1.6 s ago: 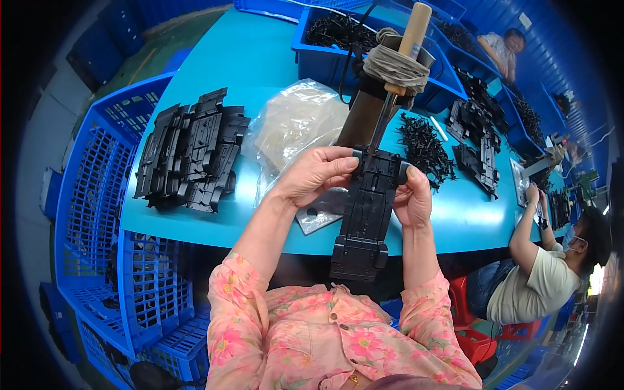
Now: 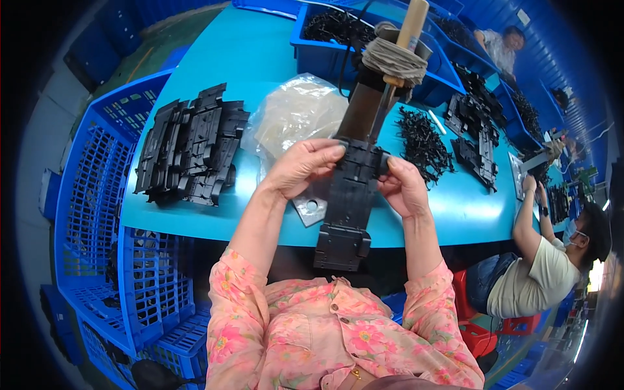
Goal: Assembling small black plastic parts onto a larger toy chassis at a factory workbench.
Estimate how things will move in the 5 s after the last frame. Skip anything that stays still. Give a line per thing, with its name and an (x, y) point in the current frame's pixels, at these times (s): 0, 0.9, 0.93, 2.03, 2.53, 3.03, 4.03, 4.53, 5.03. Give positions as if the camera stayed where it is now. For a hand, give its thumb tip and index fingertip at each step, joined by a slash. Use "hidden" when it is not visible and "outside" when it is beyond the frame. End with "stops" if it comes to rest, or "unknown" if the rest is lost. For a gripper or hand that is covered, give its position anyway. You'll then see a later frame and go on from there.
black plastic toy chassis: (350, 205) (336, 201) (336, 201) (338, 200) (339, 199) (339, 199) (350, 245) (450, 192) (476, 161)
left hand: (338, 150)/(347, 148) (321, 140)/(331, 142) (322, 139)/(331, 141) (321, 141)/(333, 140) (320, 143)/(332, 140) (320, 144)/(333, 140) (321, 204)/(323, 198) outside unknown
right hand: (392, 156)/(382, 163) (380, 151)/(380, 162) (380, 152)/(380, 162) (383, 152)/(374, 159) (383, 153)/(375, 160) (383, 150)/(370, 156) (384, 202)/(376, 200) (491, 204)/(485, 202) (479, 162)/(469, 155)

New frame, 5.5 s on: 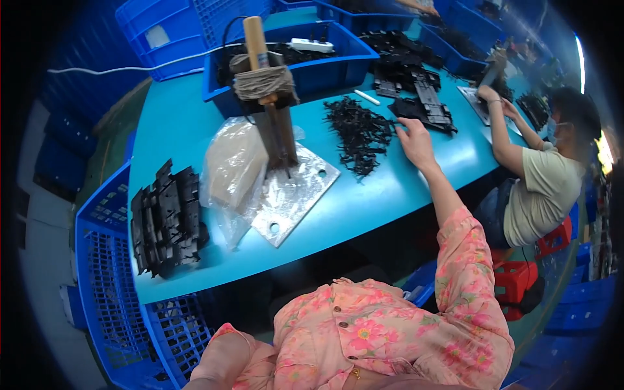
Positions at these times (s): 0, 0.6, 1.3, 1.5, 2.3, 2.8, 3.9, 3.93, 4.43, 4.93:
black plastic toy chassis: (146, 229) (144, 231) (214, 253) (244, 260) (296, 264) (304, 260) (265, 243) (268, 244) (304, 289) (314, 275)
small black plastic part: hidden hidden (358, 192) (332, 208) (357, 201) (353, 186) (330, 239) (334, 238) (342, 262) (316, 232)
left hand: outside (138, 215)/(124, 215) (192, 247)/(210, 230) (228, 254)/(249, 240) (293, 260)/(289, 243) (302, 259)/(294, 239) (262, 270)/(257, 242) (259, 275)/(260, 242) (284, 277)/(320, 244) (310, 263)/(301, 221)
right hand: (397, 130)/(399, 122) (411, 125)/(410, 113) (362, 196)/(348, 188) (347, 203)/(332, 204) (374, 195)/(360, 192) (363, 196)/(363, 182) (340, 246)/(331, 240) (343, 243)/(334, 238) (353, 262)/(345, 256) (330, 236)/(323, 226)

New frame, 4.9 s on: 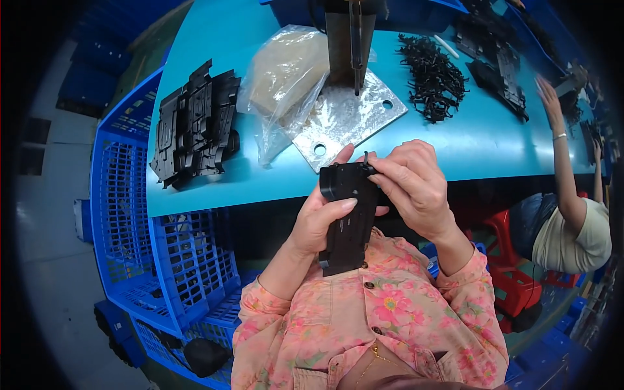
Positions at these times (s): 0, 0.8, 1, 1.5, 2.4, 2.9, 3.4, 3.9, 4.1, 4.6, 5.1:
small black plastic part: (368, 167) (363, 180) (363, 178) (364, 180) (365, 180) (367, 180) (369, 181) (371, 182) (373, 178) (369, 184) (374, 188)
left hand: (353, 202)/(350, 151) (365, 209)/(358, 155) (366, 208)/(358, 155) (368, 204)/(361, 153) (368, 204)/(366, 164) (343, 173)/(357, 173) (347, 178)/(361, 172) (347, 180)/(359, 175) (347, 184)/(356, 174) (350, 185)/(356, 173) (357, 193)/(360, 177)
right hand: (383, 176)/(379, 162) (378, 190)/(374, 176) (377, 187)/(373, 175) (376, 188)/(371, 174) (375, 187)/(372, 178) (377, 186)/(358, 170) (380, 192)/(371, 177) (378, 192)/(372, 178) (377, 194)/(376, 183) (382, 192)/(377, 184) (384, 198)/(381, 190)

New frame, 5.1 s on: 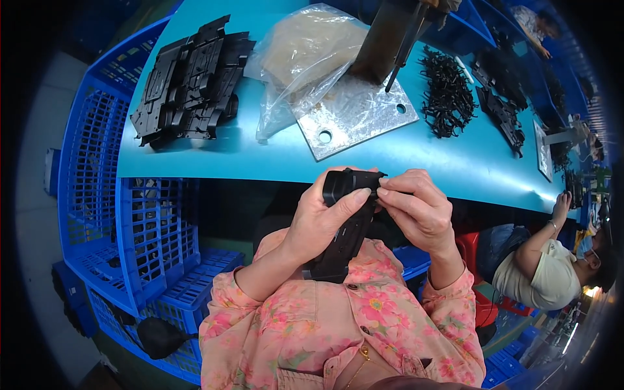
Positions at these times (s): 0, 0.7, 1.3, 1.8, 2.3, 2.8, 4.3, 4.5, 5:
black plastic toy chassis: (344, 226) (338, 174) (361, 208) (364, 199) (363, 177) (366, 165) (377, 162) stops
small black plastic part: (378, 189) (356, 148) hidden hidden hidden hidden hidden hidden hidden
left hand: (364, 191)/(367, 175) (339, 170)/(343, 137) (357, 162)/(369, 133) (355, 137)/(364, 137) (351, 113)/(359, 117) (358, 101)/(365, 105) (366, 102)/(378, 97) stops
right hand: (386, 201)/(387, 193) (352, 200)/(364, 159) (402, 159)/(373, 155) (407, 145)/(379, 143) (404, 123)/(390, 127) (413, 117)/(400, 120) (430, 120)/(414, 122) stops

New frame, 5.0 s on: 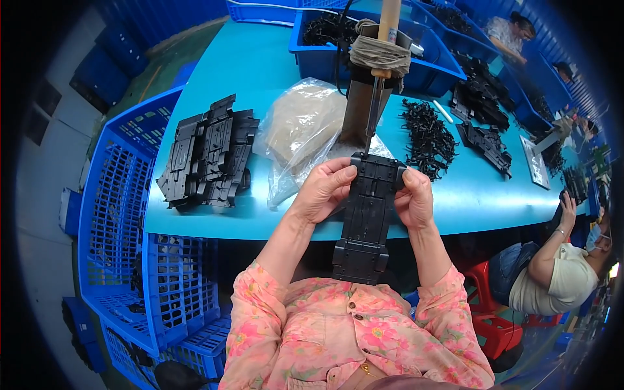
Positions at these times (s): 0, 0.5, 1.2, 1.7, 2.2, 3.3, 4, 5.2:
black plastic toy chassis: (369, 217) (367, 218) (368, 219) (365, 219) (367, 219) (368, 220) (355, 216) (338, 212)
left hand: (351, 169)/(362, 160) (351, 170)/(361, 162) (350, 171)/(361, 165) (349, 170)/(358, 165) (350, 168)/(360, 164) (351, 172)/(364, 164) (341, 165)/(348, 162) (325, 159)/(337, 157)
right hand: (407, 174)/(393, 175) (405, 171)/(405, 180) (406, 174)/(396, 178) (404, 172)/(400, 182) (406, 172)/(401, 184) (407, 173)/(398, 179) (394, 170)/(389, 176) (385, 169)/(369, 169)

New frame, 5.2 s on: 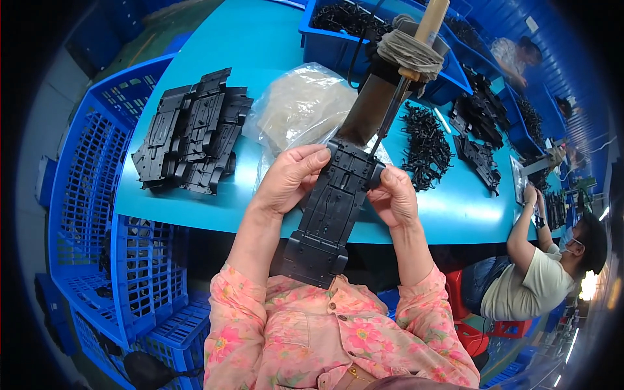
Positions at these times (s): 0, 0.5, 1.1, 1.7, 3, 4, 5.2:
black plastic toy chassis: (330, 212) (330, 212) (329, 212) (328, 212) (341, 210) (369, 206) (370, 205)
left hand: (325, 153)/(336, 152) (324, 152)/(336, 152) (324, 152)/(339, 152) (323, 152)/(338, 152) (334, 149)/(344, 152) (360, 144)/(370, 145) (361, 141)/(370, 143)
right hand: (385, 172)/(366, 169) (386, 172)/(368, 169) (386, 172)/(368, 173) (386, 173)/(370, 175) (389, 162)/(379, 168) (417, 159)/(408, 167) (418, 156)/(411, 162)

